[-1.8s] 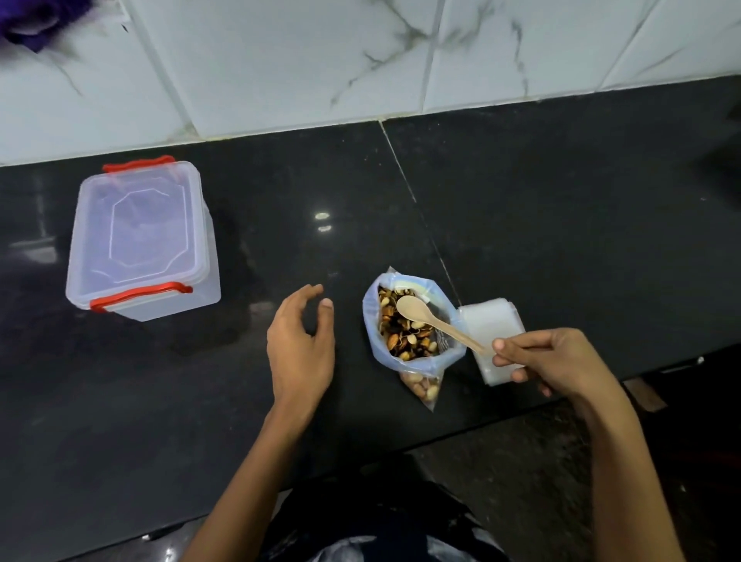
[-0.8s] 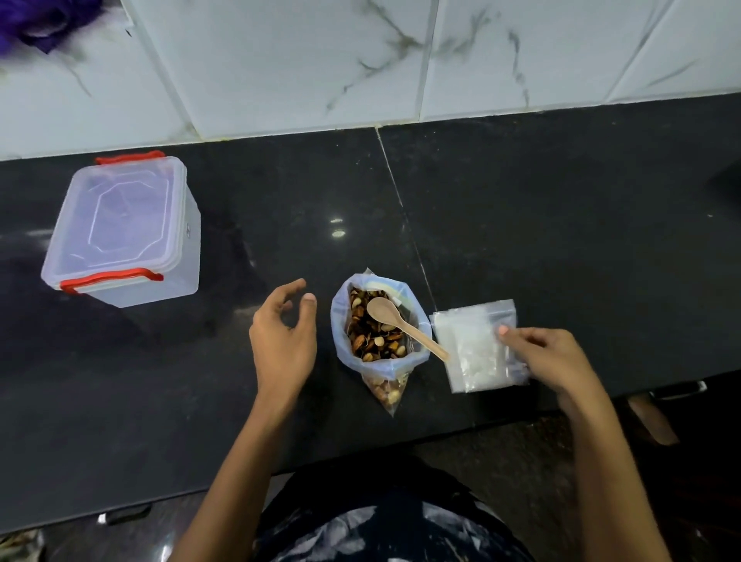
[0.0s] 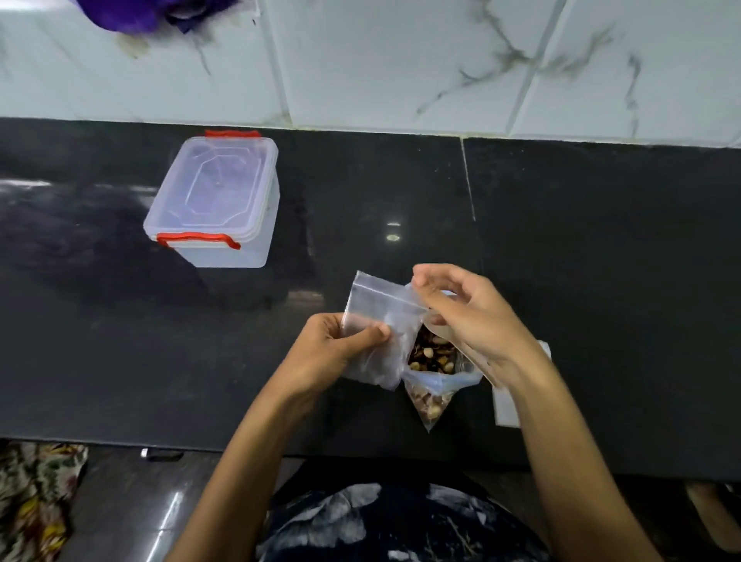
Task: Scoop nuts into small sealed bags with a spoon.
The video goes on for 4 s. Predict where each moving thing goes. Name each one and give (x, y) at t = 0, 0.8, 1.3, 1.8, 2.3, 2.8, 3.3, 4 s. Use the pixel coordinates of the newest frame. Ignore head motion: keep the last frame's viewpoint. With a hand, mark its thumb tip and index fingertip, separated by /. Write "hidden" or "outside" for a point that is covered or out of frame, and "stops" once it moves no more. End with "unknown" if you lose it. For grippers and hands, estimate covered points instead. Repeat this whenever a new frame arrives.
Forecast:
small clear zip bag: (380, 330) (354, 297) (341, 320) (346, 327) (328, 281) (345, 306) (343, 303) (340, 297)
left hand: (387, 329)/(391, 338) (353, 294)/(359, 297) (340, 299)/(341, 317) (340, 309)/(328, 327) (357, 273)/(342, 283) (316, 281)/(331, 296) (322, 267)/(311, 231) (371, 326)/(356, 257)
right hand: (409, 278)/(405, 271) (343, 318)/(348, 317) (342, 312)/(345, 319) (353, 299)/(360, 301) (344, 302)/(339, 297) (352, 312)/(347, 313) (356, 312)/(352, 292) (464, 318)/(462, 310)

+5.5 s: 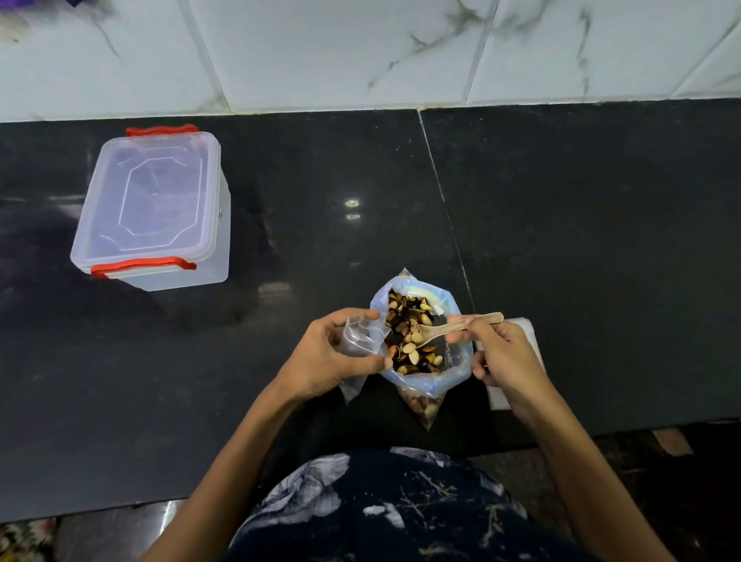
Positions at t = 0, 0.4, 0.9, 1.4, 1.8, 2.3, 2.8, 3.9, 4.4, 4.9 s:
wooden spoon: (452, 328) (477, 326) (431, 305) (477, 302) (443, 320) (439, 331) (438, 338) (390, 314) (462, 344) (454, 351)
small clear zip bag: (360, 348) (351, 333) (371, 332) (345, 328) (353, 338) (361, 357) (360, 358) (356, 333) (350, 339) (356, 351)
left hand: (386, 368)/(380, 320) (381, 363)/(361, 291) (407, 359)/(384, 284) (379, 352)/(355, 283) (378, 355)/(366, 301) (383, 356)/(380, 319) (384, 356)/(378, 318) (380, 353)/(369, 294) (385, 364)/(350, 284) (388, 376)/(362, 302)
right hand: (469, 320)/(445, 328) (500, 319)/(475, 319) (451, 291)/(425, 305) (500, 289)/(477, 299) (460, 317)/(443, 317) (456, 321)/(435, 326) (454, 328)/(437, 342) (411, 318)/(385, 300) (481, 329)/(461, 337) (476, 337)/(452, 350)

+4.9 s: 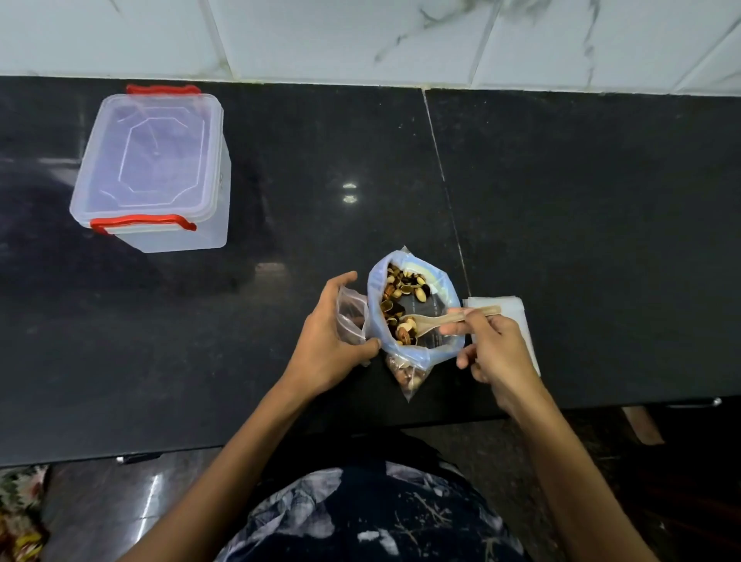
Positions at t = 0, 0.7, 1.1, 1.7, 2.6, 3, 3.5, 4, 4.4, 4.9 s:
wooden spoon: (447, 319) (470, 299) (365, 307) (459, 289) (460, 298) stops
small clear zip bag: (352, 317) (343, 307) (347, 310) (338, 299) (331, 321) (326, 324) (327, 306) (323, 278) (318, 264) (310, 265)
left hand: (381, 342)/(359, 270) (378, 328)/(349, 260) (382, 327)/(349, 257) (350, 308)/(307, 261) (309, 260)/(322, 291) (324, 292)/(307, 274) (328, 273)/(297, 246) (314, 247)/(313, 250) (289, 226)/(312, 233) (268, 228)/(293, 248)
right hand: (469, 310)/(445, 322) (493, 293)/(468, 292) (361, 307)/(355, 289) (486, 288)/(454, 282) (339, 282)/(340, 294) (337, 280)/(331, 281) (347, 261)/(337, 265) (331, 236)/(320, 244) (326, 218)/(320, 225) (320, 227)/(304, 245)

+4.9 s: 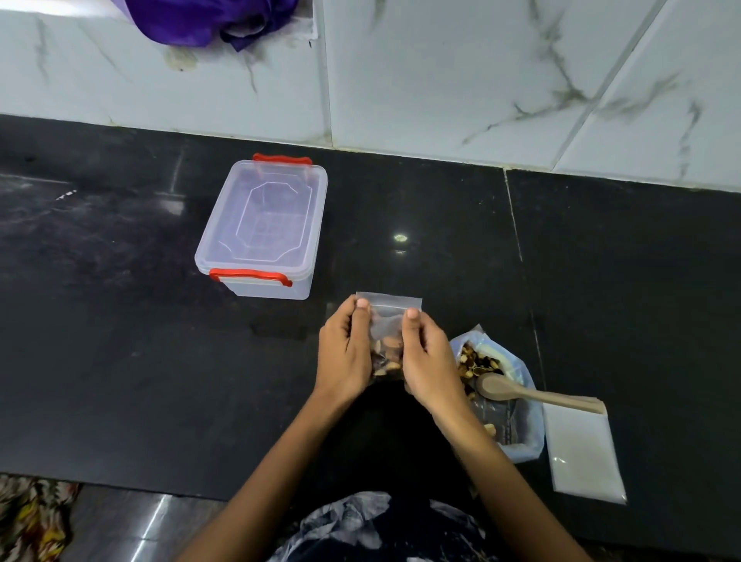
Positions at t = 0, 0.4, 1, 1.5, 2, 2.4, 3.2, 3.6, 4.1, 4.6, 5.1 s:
small clear zip bag: (388, 333) (393, 321) (373, 266) (362, 232) stops
small clear zip bag: hidden hidden hidden hidden hidden hidden (576, 447) (595, 449) (731, 441) (462, 367) (412, 320)
left hand: (361, 297)/(379, 318) (369, 302)/(369, 301) (346, 294)/(356, 266) (348, 259)/(353, 227) (372, 260)/(360, 235) (394, 294)/(377, 260) (405, 323)/(389, 289) (402, 348)/(382, 315) (412, 350)/(389, 317) (445, 379)/(450, 376) (432, 324)/(422, 315)
right hand: (410, 304)/(388, 315) (415, 296)/(396, 305) (384, 291)/(391, 278) (374, 244)/(374, 230) (402, 262)/(403, 244) (532, 348)/(536, 318) (584, 435)/(602, 447) (602, 439)/(608, 438) (724, 433)/(731, 435) (498, 348)/(488, 347) (437, 333)/(435, 327)

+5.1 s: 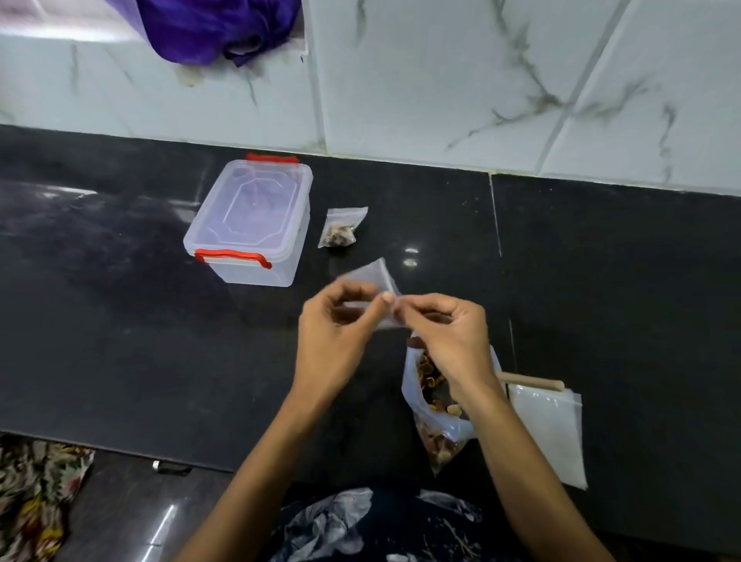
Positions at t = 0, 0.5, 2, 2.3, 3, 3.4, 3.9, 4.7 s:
wooden spoon: (515, 379) (515, 379) (515, 379) (515, 379) (515, 379) (499, 379) (481, 383) (465, 385)
small clear zip bag: (370, 292) (358, 319) (333, 352) (328, 357) (337, 345) (358, 349) (381, 363) (392, 371)
left hand: (388, 295)/(380, 288) (356, 316)/(362, 317) (339, 380)/(343, 309) (325, 382)/(338, 334) (361, 379)/(364, 318) (381, 388)/(381, 321) (407, 386)/(406, 343) (418, 368)/(421, 346)
right hand: (395, 306)/(393, 299) (363, 317)/(360, 328) (339, 349)/(324, 346) (319, 380)/(325, 351) (384, 330)/(391, 329) (498, 379)/(505, 373) (490, 392)/(497, 370) (472, 371)/(463, 377)

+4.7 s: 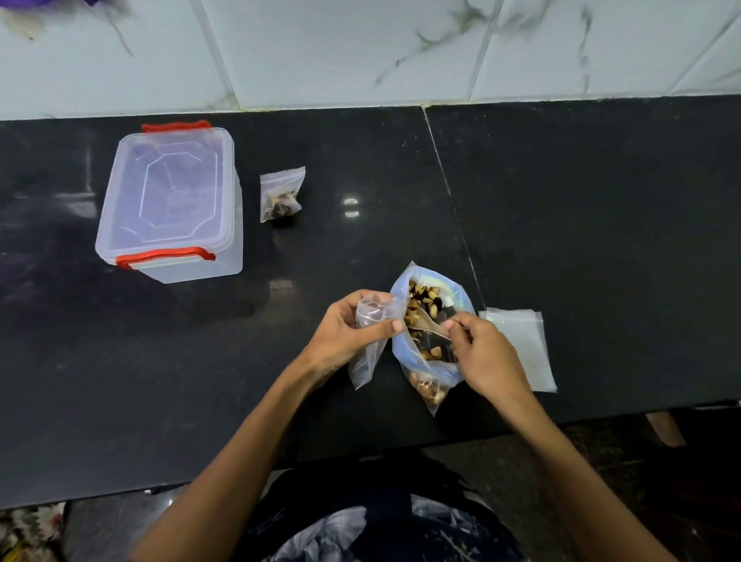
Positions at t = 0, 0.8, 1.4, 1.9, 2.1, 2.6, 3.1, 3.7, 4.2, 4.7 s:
wooden spoon: (441, 330) (461, 307) (463, 291) (447, 341) (436, 338) (441, 343) (449, 345) (490, 320) (433, 310) (431, 316)
small clear zip bag: (373, 336) (369, 313) (372, 313) (368, 355) (377, 353) (382, 352) (376, 346) (381, 316) (385, 322) (388, 324)
left hand: (398, 329)/(395, 305) (403, 337)/(379, 271) (410, 329)/(383, 269) (402, 337)/(394, 326) (400, 329)/(402, 327) (402, 325)/(405, 322) (393, 313)/(400, 317) (417, 330)/(382, 268) (428, 328)/(392, 272) (426, 327)/(378, 247)
right hand: (447, 317)/(438, 323) (476, 301)/(455, 313) (474, 295)/(461, 285) (455, 345)/(447, 336) (439, 340)/(433, 342) (444, 335)/(438, 340) (450, 335)/(440, 341) (500, 322)/(482, 330) (430, 316)/(418, 310) (428, 325)/(416, 316)

